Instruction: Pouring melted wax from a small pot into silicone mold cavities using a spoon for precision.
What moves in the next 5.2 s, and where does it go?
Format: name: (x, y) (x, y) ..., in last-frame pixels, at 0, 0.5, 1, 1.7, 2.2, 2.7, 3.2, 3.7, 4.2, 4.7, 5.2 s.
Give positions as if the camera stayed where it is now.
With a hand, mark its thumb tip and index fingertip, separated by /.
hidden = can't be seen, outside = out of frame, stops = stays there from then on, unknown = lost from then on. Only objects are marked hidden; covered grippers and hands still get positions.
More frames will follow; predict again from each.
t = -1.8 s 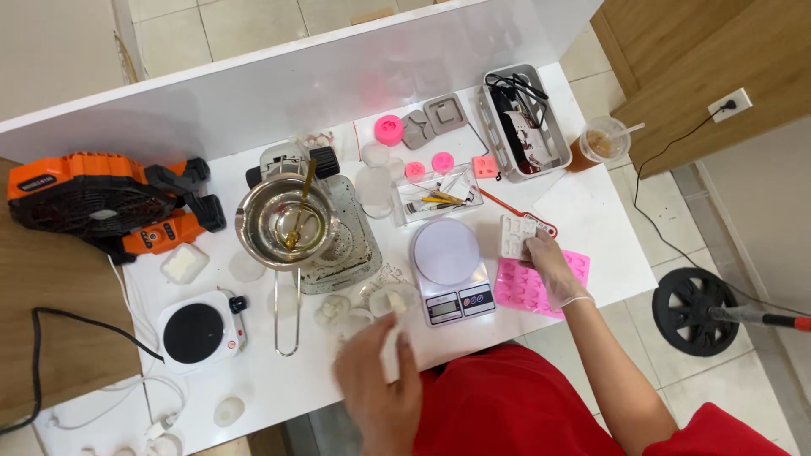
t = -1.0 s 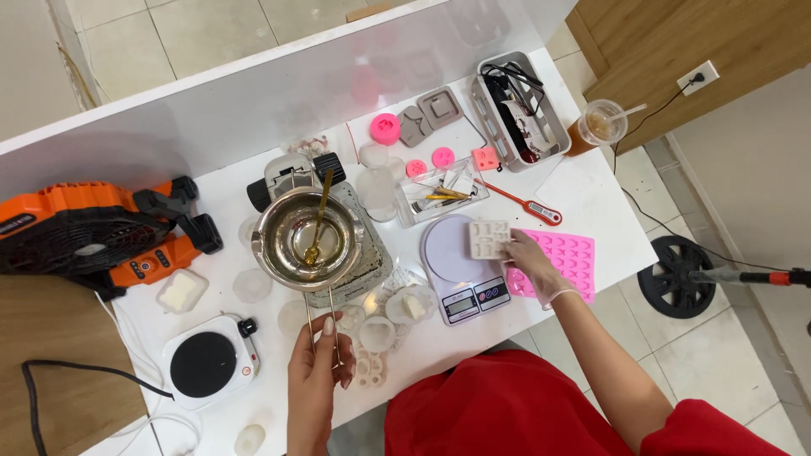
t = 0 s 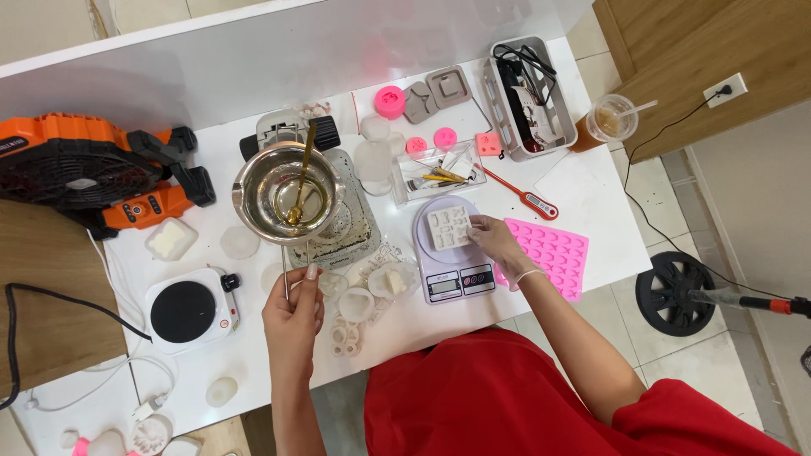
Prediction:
small steel melting pot: (288, 194) (282, 201) (273, 206) (267, 193) (274, 192) (274, 179) (342, 182) (476, 226) (469, 242) (437, 245) (428, 238)
long gold spoon: (304, 171) (297, 179) (285, 185) (282, 168) (290, 169) (289, 154) (357, 151) (492, 204) (487, 229) (464, 250) (454, 246)
left hand: (312, 275)/(319, 273) (306, 278)/(315, 276) (299, 276)/(310, 278) (308, 286)/(311, 276) (307, 273)/(315, 273) (307, 259)/(319, 261) (383, 286)/(379, 278) (492, 320)/(487, 323) (460, 329)/(456, 336) (420, 316)/(415, 326) (411, 307)/(408, 321)
right hand: (470, 233)/(467, 222) (472, 237)/(475, 227) (501, 264)/(499, 259) (498, 259)/(485, 256) (528, 291)/(515, 285) (518, 306)/(504, 300) (493, 290)/(467, 293) (539, 269)/(525, 258) (509, 210)/(508, 203) (498, 241)/(481, 247) (487, 234)/(471, 241)

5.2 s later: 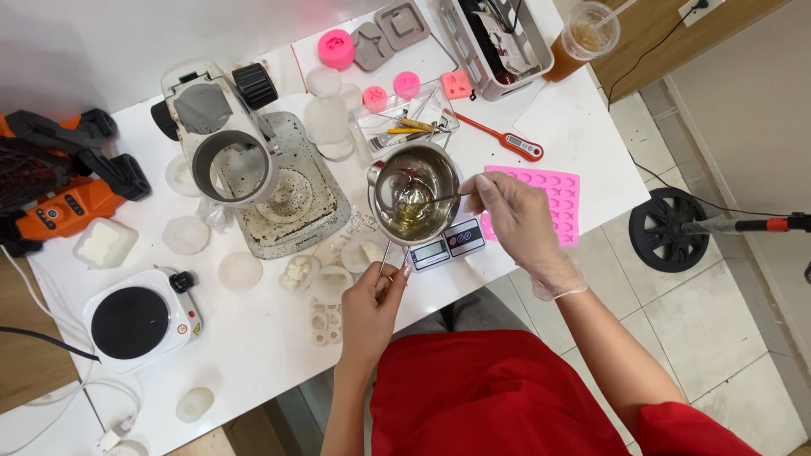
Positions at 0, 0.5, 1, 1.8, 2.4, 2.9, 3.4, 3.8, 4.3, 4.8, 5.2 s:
small steel melting pot: (414, 194) (411, 193) (405, 188) (373, 142) (383, 141) (385, 138) (390, 139) stops
long gold spoon: (444, 199) (446, 192) (440, 183) (407, 128) (419, 130) (422, 130) (425, 133) (427, 135) (430, 135) (430, 140) (431, 145)
left hand: (404, 272)/(403, 287) (404, 270)/(403, 286) (395, 262)/(394, 275) (358, 204)/(353, 218) (365, 202)/(359, 217) (363, 201)/(357, 215) (364, 202)/(356, 214) (364, 204)/(356, 216) (368, 202)/(361, 214) (368, 202)/(358, 214) (374, 202)/(367, 216)
right hand: (479, 180)/(462, 191) (482, 171)/(463, 182) (471, 165)/(453, 174) (435, 112)/(419, 119) (445, 118)/(429, 122) (448, 121)/(434, 124) (454, 123)/(438, 127) (456, 125)/(441, 130) (460, 119)/(445, 128) (468, 118)/(450, 131) (466, 121)/(449, 133)

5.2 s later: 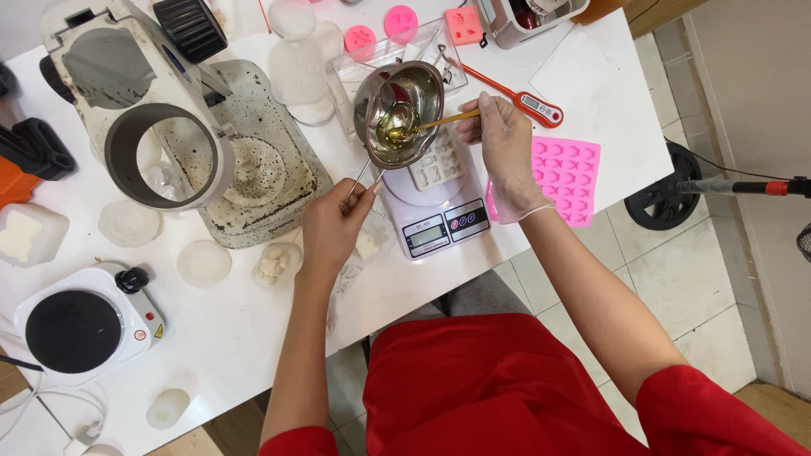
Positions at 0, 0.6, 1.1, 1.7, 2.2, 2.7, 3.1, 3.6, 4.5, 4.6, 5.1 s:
small steel melting pot: (398, 114) (384, 119) (375, 117) stops
long gold spoon: (441, 122) (444, 120) (461, 123) (471, 132) (472, 131) (471, 132) (471, 130) (466, 132) (455, 140) stops
left hand: (375, 191)/(367, 208) (366, 196)/(360, 214) (359, 194)/(354, 212) stops
right hand: (486, 94)/(463, 108) (494, 95)/(471, 107) (510, 97)/(488, 110) (519, 106)/(497, 120) (518, 108)/(496, 119) (516, 106)/(494, 118) (513, 103)/(493, 116) (502, 109)/(481, 121) (469, 132)/(461, 140) stops

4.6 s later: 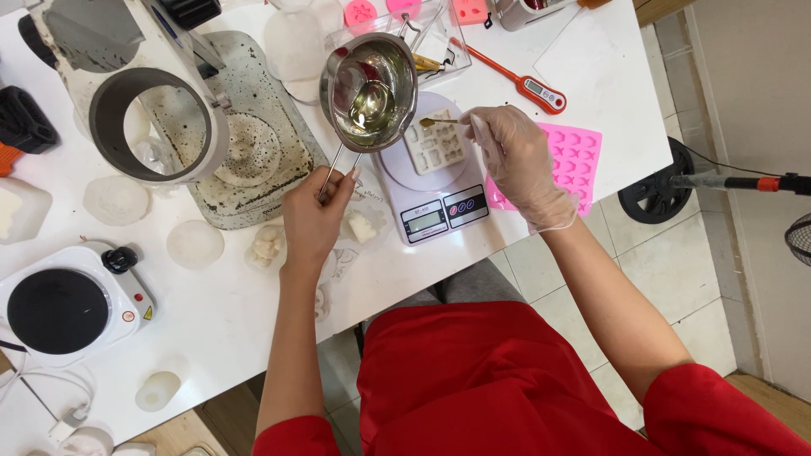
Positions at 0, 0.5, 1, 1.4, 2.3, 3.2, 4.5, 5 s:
small steel melting pot: (369, 92) (369, 94) (370, 100) (370, 100) (359, 108) (359, 113) hidden (354, 116)
left hand: (353, 175)/(348, 194) (355, 176)/(348, 194) (355, 182)/(351, 200) (356, 181)/(351, 201) (350, 191)/(347, 206) (350, 196)/(347, 213) unknown
right hand: (473, 116)/(464, 124) (476, 111)/(466, 119) (469, 116)/(461, 121) (463, 123)/(456, 126) stops

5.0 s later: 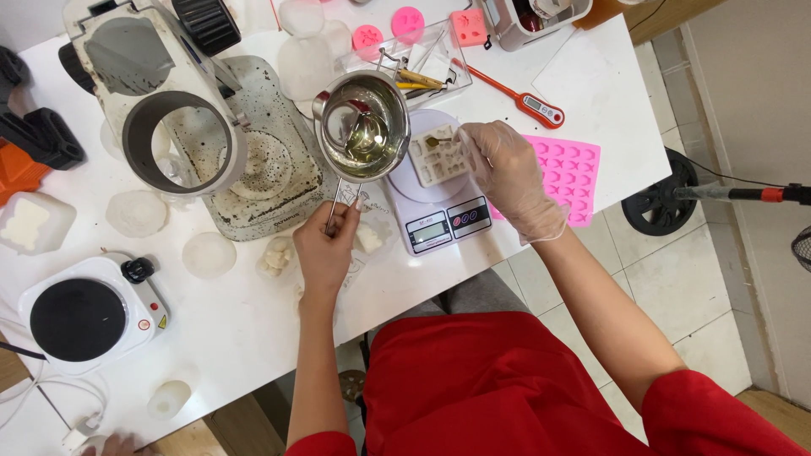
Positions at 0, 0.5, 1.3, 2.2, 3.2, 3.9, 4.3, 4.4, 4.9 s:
right hand: (465, 136)/(457, 134) (462, 123)/(458, 130) (462, 116)/(459, 128) (454, 113)/(451, 126) (458, 124)/(458, 134) stops

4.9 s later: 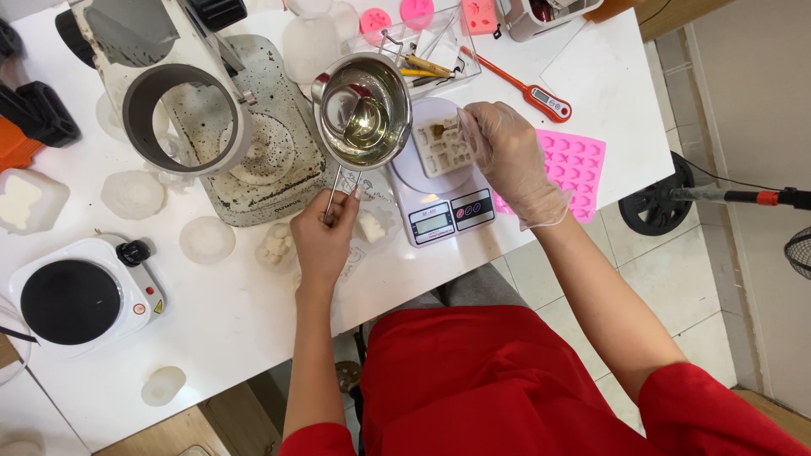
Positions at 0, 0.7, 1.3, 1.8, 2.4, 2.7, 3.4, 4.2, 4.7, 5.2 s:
small steel melting pot: (362, 111) (363, 110) (364, 107) (365, 104) (381, 113) (402, 116) (421, 125) (421, 125) (418, 125) (399, 116)
long gold spoon: (459, 127) (458, 124) (459, 123) (461, 120) (495, 113) (477, 116) (475, 133) (474, 133) (473, 130) (482, 124)
left hand: (356, 195)/(354, 213) (355, 194)/(353, 211) (356, 193)/(354, 209) (357, 189)/(354, 206) (369, 195)/(366, 212) (387, 198)/(384, 215) (402, 210)/(399, 226) (402, 209)/(399, 226) (401, 206)/(400, 223) (387, 200)/(386, 217)
right hand: (464, 112)/(462, 119) (455, 116)/(454, 119) (459, 117)/(455, 118) (462, 116)/(456, 112) (552, 97)/(523, 109) (543, 92)/(509, 109) (530, 107)/(499, 127) (536, 106)/(504, 124) (538, 104)/(506, 120) (545, 100)/(515, 115)

